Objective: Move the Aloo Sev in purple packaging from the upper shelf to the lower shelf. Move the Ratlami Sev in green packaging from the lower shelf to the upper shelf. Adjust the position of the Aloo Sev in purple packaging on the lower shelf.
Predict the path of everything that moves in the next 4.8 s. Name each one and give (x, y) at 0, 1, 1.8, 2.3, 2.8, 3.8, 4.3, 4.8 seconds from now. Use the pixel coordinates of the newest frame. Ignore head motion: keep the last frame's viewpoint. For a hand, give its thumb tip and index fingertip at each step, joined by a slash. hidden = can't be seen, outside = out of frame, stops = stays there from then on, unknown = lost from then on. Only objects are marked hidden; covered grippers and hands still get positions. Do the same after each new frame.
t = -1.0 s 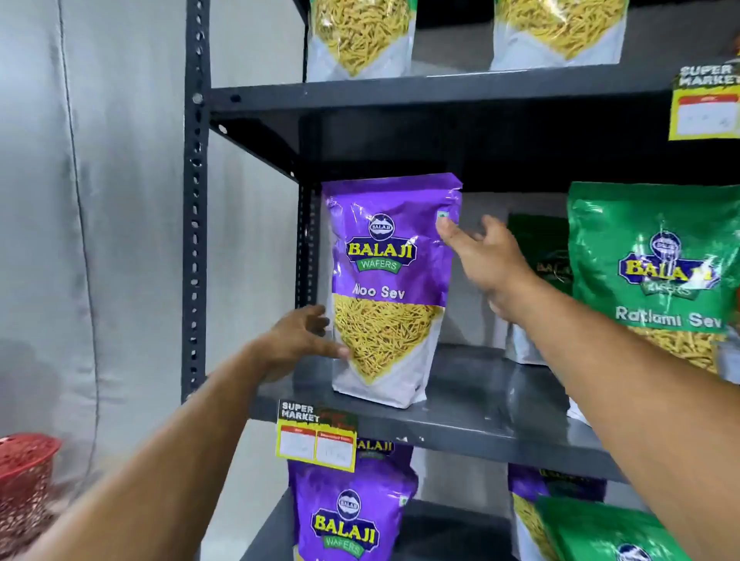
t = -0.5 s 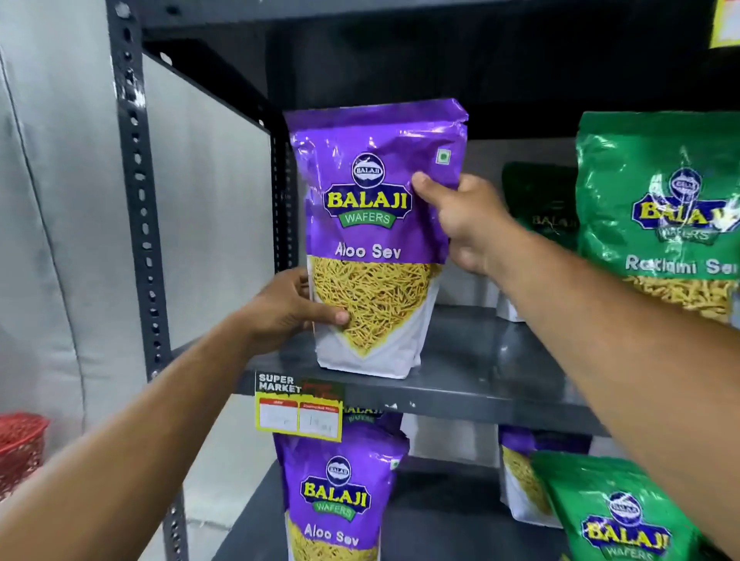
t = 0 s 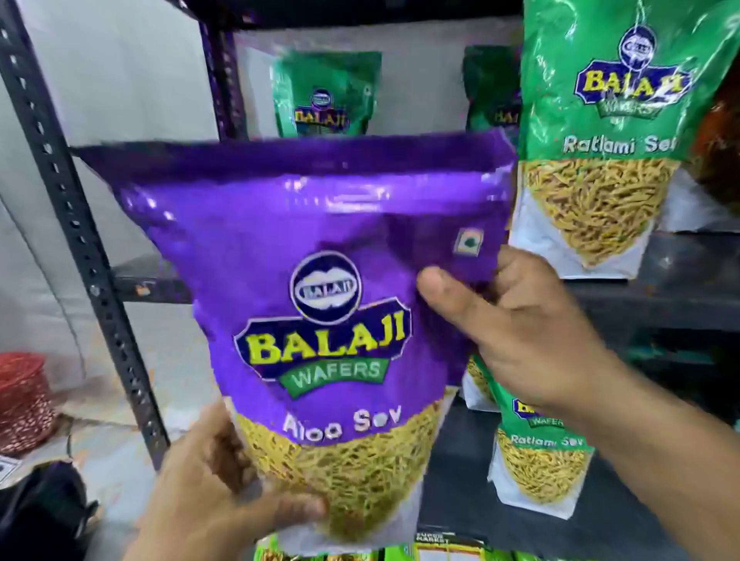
purple Balaji Aloo Sev pouch: (333, 376) (414, 440) (414, 440) (414, 440) (414, 440) (408, 434) (508, 429) (546, 427)
green Balaji Ratlami Sev pouch: (541, 441) (541, 441) (575, 457) (646, 302) (426, 108) (407, 147) stops
left hand: outside/(304, 411) outside/(430, 512) (548, 541)/(530, 482) (555, 489)/(528, 385) (392, 256)/(397, 212) (412, 522)/(380, 474) (472, 494)/(470, 464) (514, 490)/(497, 454)
right hand: (422, 285)/(398, 279) (574, 466)/(568, 452) (604, 417)/(612, 407) outside outside/(497, 3) (445, 396)/(447, 372) (558, 407)/(543, 396) (580, 420)/(580, 398)

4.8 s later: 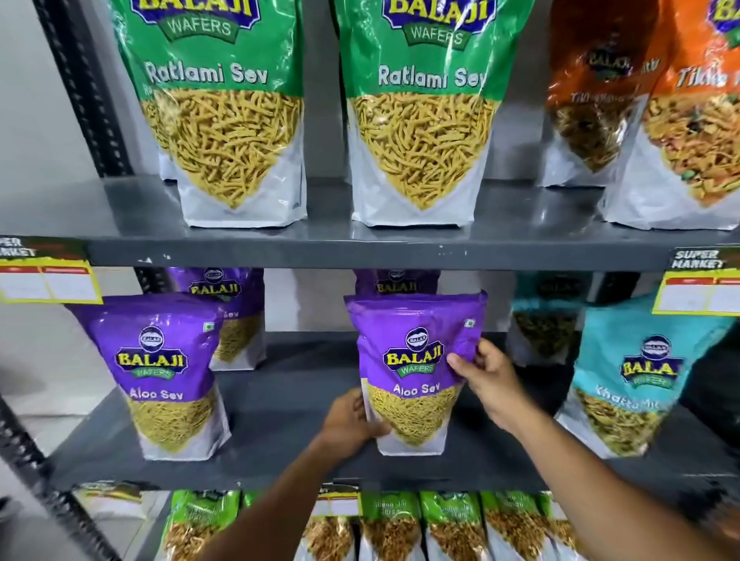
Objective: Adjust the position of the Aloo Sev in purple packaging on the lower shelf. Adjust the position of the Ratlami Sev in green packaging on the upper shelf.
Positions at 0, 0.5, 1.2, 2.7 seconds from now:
purple Balaji Aloo Sev pouch: (414, 375) (413, 376) (402, 336) (402, 336)
green Balaji Ratlami Sev pouch: (225, 83) (225, 83) (225, 83) (53, 66)
left hand: (388, 436)/(379, 404) (384, 448)/(383, 424) (254, 316)/(220, 267) outside/(42, 120)
right hand: (446, 366)/(449, 346) (442, 444)/(435, 405) (397, 414)/(381, 376) (119, 196)/(117, 160)

